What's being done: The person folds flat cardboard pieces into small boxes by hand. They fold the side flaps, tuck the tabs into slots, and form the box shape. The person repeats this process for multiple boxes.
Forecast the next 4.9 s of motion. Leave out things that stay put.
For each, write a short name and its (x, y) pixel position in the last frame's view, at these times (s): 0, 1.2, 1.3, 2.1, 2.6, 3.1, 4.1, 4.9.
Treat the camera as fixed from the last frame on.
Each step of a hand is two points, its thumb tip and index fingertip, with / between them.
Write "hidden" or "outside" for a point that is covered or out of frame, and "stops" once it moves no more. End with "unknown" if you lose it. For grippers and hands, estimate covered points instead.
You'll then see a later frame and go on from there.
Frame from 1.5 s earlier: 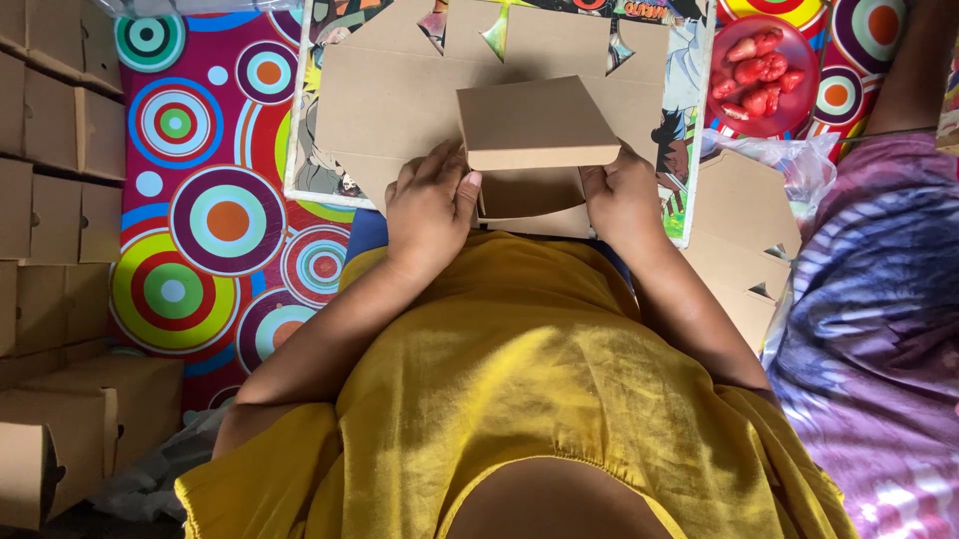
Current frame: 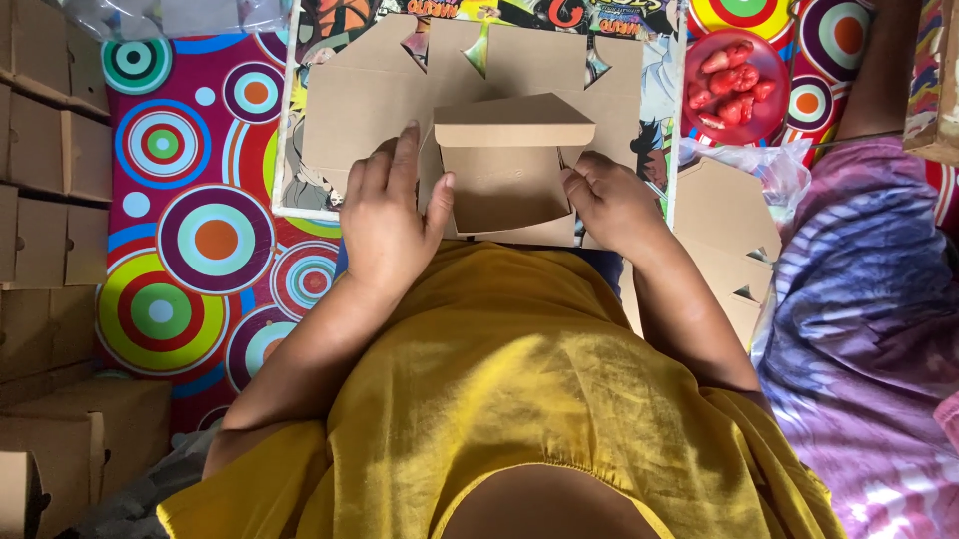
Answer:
small folded cardboard box: (509, 165) (510, 158) (510, 157) (502, 159) (506, 156) (503, 161) (502, 164) (100, 230)
left hand: (444, 171)/(410, 128) (445, 191)/(442, 180) (444, 191)/(440, 168) (446, 193)/(449, 178) (447, 196)/(445, 140) (440, 197)/(461, 161) (477, 227)/(472, 215) (57, 241)/(49, 247)
right hand: (567, 172)/(576, 191) (555, 177)/(561, 184) (546, 177)/(556, 174) (547, 197)/(540, 175) (554, 197)/(544, 173) (547, 202)/(538, 179) (538, 223)/(537, 205) (562, 208)/(554, 184)

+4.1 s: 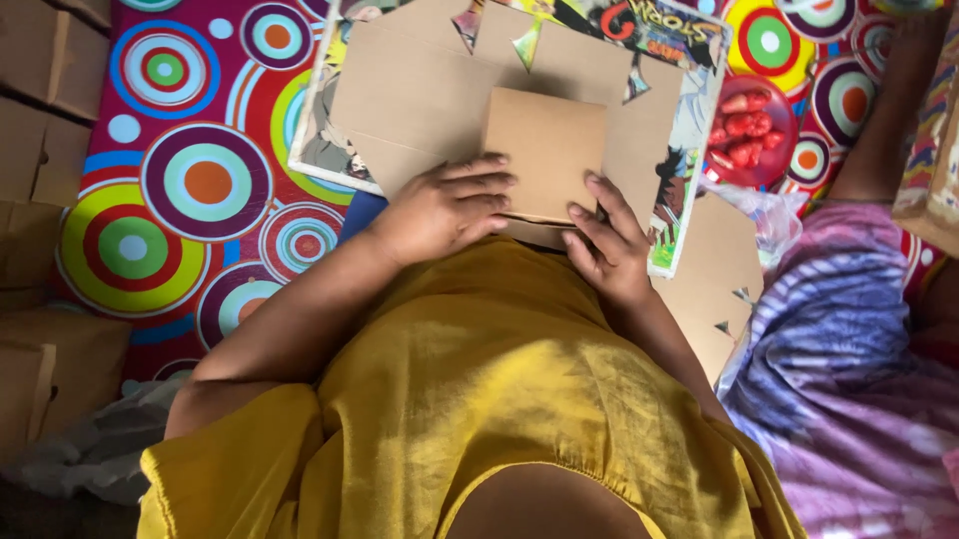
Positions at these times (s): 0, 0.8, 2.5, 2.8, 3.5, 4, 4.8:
small folded cardboard box: (545, 159) (106, 144) hidden hidden hidden hidden hidden
flat die-cut cardboard box blank: (472, 112) (472, 112) (472, 112) (514, 126) (528, 124) (520, 121) (532, 147)
left hand: (512, 217)/(506, 204) (55, 146)/(45, 151) unknown
right hand: (566, 224)/(570, 207) (600, 214)/(597, 189) (564, 247)/(565, 209) (568, 250)/(570, 214) (589, 215)/(584, 209) (590, 207)/(609, 205) (628, 124)/(646, 106)

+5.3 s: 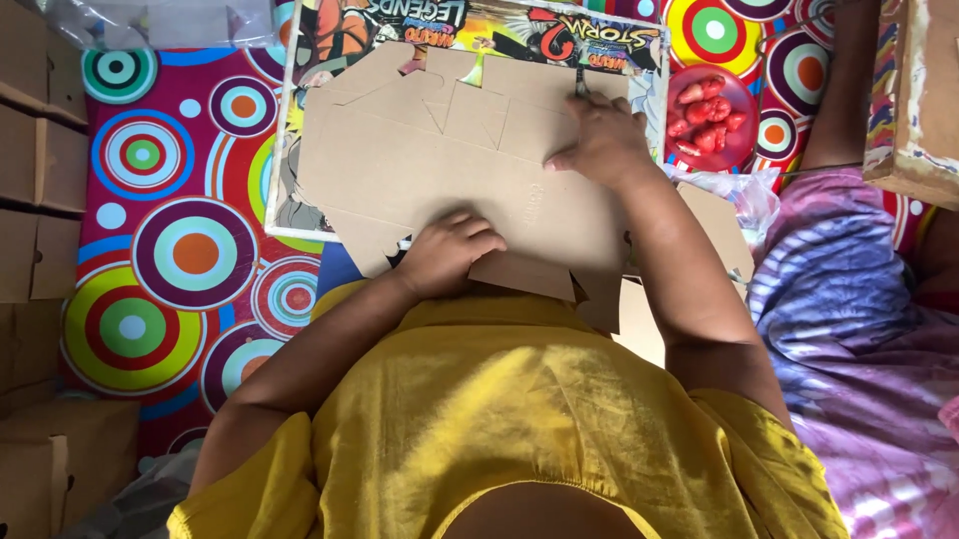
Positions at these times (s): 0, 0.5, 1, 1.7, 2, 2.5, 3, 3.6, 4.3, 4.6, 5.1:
flat die-cut cardboard box blank: (468, 172) (468, 175) (466, 181) (471, 183) (480, 186) (474, 186) (484, 186) (476, 186) (461, 167) (450, 166) (485, 168)
left hand: (479, 263)/(501, 251) (483, 252)/(500, 249) (484, 259)/(499, 248) (489, 256)/(502, 252) (489, 259)/(500, 256) (488, 252)/(502, 250) (490, 241)/(499, 245) (482, 255)/(501, 249) (529, 279)/(528, 258) (528, 276)/(511, 278) (460, 275)/(464, 280)
right hand: (548, 167)/(567, 99) (557, 156)/(564, 97) (569, 162)/(551, 153) (648, 176)/(665, 158) (619, 177)/(632, 154) (638, 209)/(611, 195) (639, 283)/(627, 249) (602, 245)/(625, 248) (527, 272)/(541, 274) (538, 269)/(528, 231) (570, 254)/(574, 260)

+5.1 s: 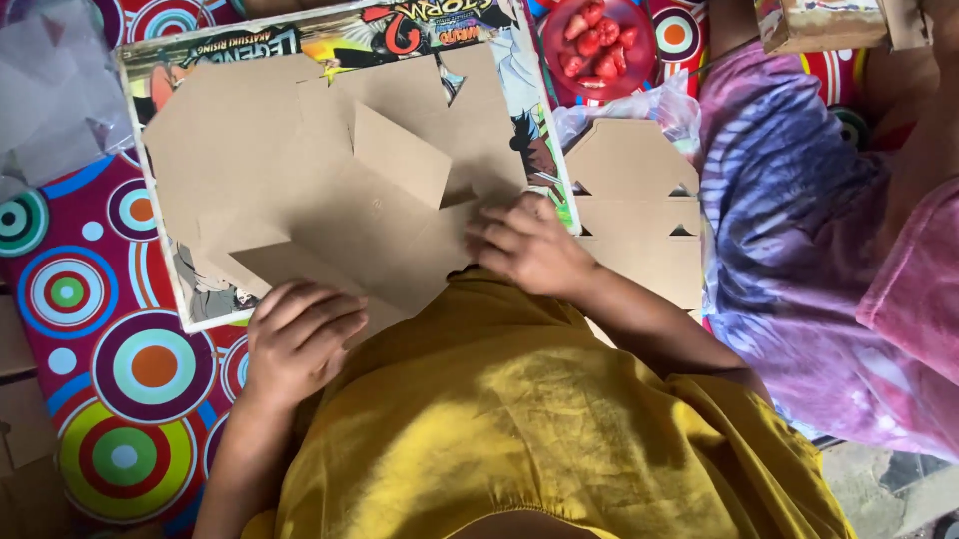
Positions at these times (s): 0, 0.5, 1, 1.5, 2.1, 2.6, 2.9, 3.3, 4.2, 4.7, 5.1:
flat die-cut cardboard box blank: (330, 210) (290, 240) (355, 186) (333, 178) (321, 138) (276, 153) (276, 153) (299, 112) (305, 128) (234, 54) (231, 42)
left hand: (355, 320)/(367, 320) (240, 399)/(241, 418) (365, 332)/(341, 299) (376, 245)/(374, 237) (348, 193)/(307, 189) (408, 327)/(412, 242) (261, 237)/(274, 198) (276, 233)/(225, 195) (284, 245)/(271, 223) stops
right hand: (469, 252)/(480, 255) (434, 224)/(404, 211) (438, 235)/(421, 231) (408, 220)/(401, 225) (400, 174)/(403, 141) (548, 56)/(526, 43) (390, 266)/(369, 208) (370, 250)/(354, 201) (329, 227)/(326, 176) (308, 141)/(301, 134) (299, 65)/(288, 62)

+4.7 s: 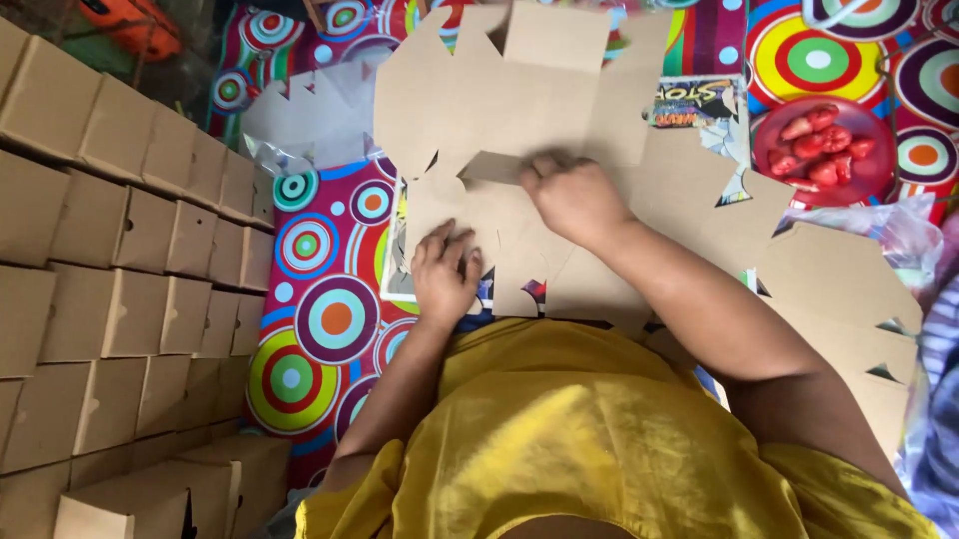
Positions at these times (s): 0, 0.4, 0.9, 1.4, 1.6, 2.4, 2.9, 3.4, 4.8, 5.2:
flat die-cut cardboard box blank: (517, 108) (507, 99) (450, 134) (516, 202) (519, 228) (521, 234) (533, 237) (538, 231) (607, 229) (596, 230)
left hand: (477, 252)/(472, 234) (477, 252)/(474, 234) (479, 255)/(473, 237) (531, 309)/(535, 304) (529, 319)/(548, 268) (540, 290)/(533, 289) (527, 244)/(488, 208) (517, 183)/(487, 172) (466, 213)/(441, 185) (476, 201)/(442, 172)
right hand: (533, 180)/(528, 174) (544, 123)/(535, 119) (487, 157)/(475, 154) (628, 231)/(603, 226) (641, 267)/(623, 262) (627, 278)/(613, 276) (631, 289)/(617, 285) (634, 292)/(614, 287) (643, 298)/(628, 291) (640, 300)/(625, 292)

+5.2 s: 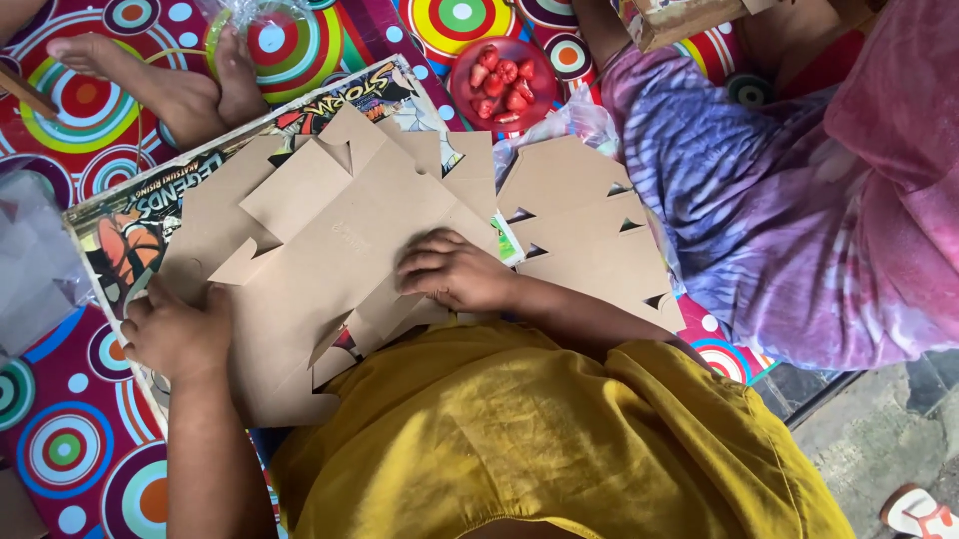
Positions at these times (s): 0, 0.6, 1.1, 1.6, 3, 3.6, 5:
flat die-cut cardboard box blank: (337, 255) (334, 269) (307, 280) (313, 280) (296, 291) (295, 289) (311, 279)
left hand: (216, 287)/(153, 282) (212, 273)/(173, 265) (210, 318)/(163, 282) (217, 333)/(221, 335) (268, 399)/(268, 401) (233, 372)/(177, 382) (218, 375)/(219, 377)
right hand: (416, 291)/(400, 291) (417, 291)/(394, 296) (409, 293)/(389, 299) (401, 292)/(388, 297) stops

